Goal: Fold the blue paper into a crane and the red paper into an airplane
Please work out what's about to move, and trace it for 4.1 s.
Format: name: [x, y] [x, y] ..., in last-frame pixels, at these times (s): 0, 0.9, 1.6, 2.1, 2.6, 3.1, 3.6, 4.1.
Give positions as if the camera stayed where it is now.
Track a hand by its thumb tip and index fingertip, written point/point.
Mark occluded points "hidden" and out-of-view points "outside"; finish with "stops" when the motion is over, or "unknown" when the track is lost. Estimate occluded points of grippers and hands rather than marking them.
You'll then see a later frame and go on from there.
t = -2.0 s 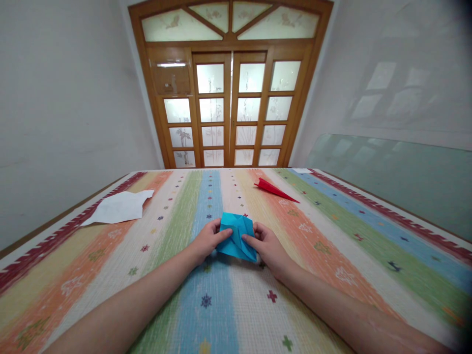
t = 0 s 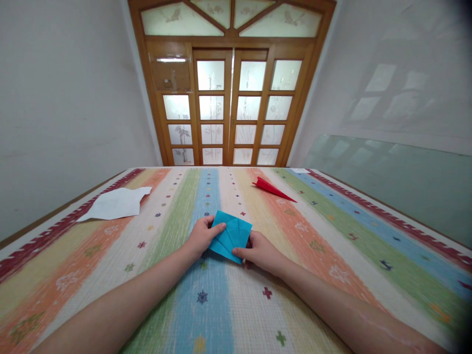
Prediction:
blue origami paper: [230, 236] [221, 225] [237, 241] [242, 243] [237, 242] [234, 251] [236, 252] [232, 248]
left hand: [226, 225]/[227, 225] [217, 215]/[217, 215] [228, 224]/[228, 216] [234, 236]/[243, 229] [234, 233]/[232, 220] [232, 239]/[234, 232] [232, 233]/[234, 235] [229, 226]/[221, 234]
right hand: [233, 251]/[234, 247] [241, 233]/[232, 224] [237, 239]/[231, 230] [238, 235]/[235, 234] [239, 234]/[237, 238] [245, 225]/[243, 232] [240, 232]/[241, 237] [242, 229]/[246, 236]

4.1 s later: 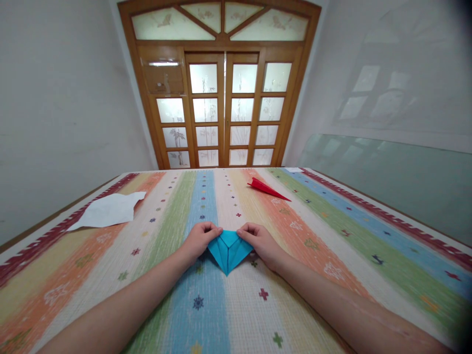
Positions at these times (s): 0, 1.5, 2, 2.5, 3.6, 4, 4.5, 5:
blue origami paper: [228, 250] [225, 241] [226, 246] [223, 239] [238, 241] stops
left hand: [224, 228]/[217, 237] [215, 222]/[213, 231] [215, 222]/[214, 230] [213, 220]/[212, 229] [224, 229]/[226, 226] [219, 223]/[215, 236] [214, 226]/[214, 226] [219, 232]/[221, 242]

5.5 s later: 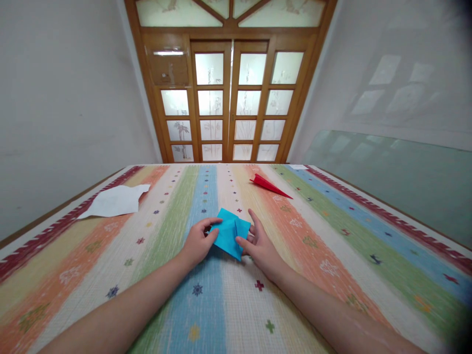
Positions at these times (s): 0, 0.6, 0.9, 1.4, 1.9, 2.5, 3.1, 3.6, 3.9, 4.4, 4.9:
blue origami paper: [230, 233] [232, 233] [232, 234] [232, 236] [230, 238] [228, 244] [233, 244] [229, 240] [228, 241] [229, 247] [226, 255]
left hand: [218, 230]/[222, 222] [219, 228]/[223, 219] [224, 235]/[224, 219] [226, 240]/[224, 219] [218, 234]/[223, 223] [216, 223]/[224, 225] [223, 231]/[228, 226] [221, 227]/[221, 222] [221, 228]/[219, 220] [225, 233]/[224, 221] [229, 239]/[230, 239]
right hand: [239, 236]/[251, 211] [242, 239]/[246, 215] [242, 236]/[246, 225] [244, 230]/[249, 229] [238, 245]/[238, 230] [239, 236]/[233, 232] [245, 229]/[240, 238] [253, 224]/[233, 225] [242, 231]/[234, 225] [238, 237]/[235, 225] [233, 245]/[232, 228]

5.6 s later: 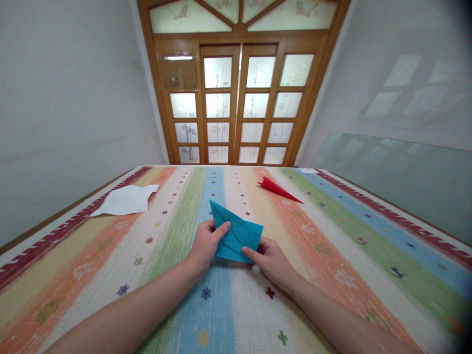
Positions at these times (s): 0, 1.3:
right hand: [243, 249]/[241, 248] [260, 249]/[249, 245]

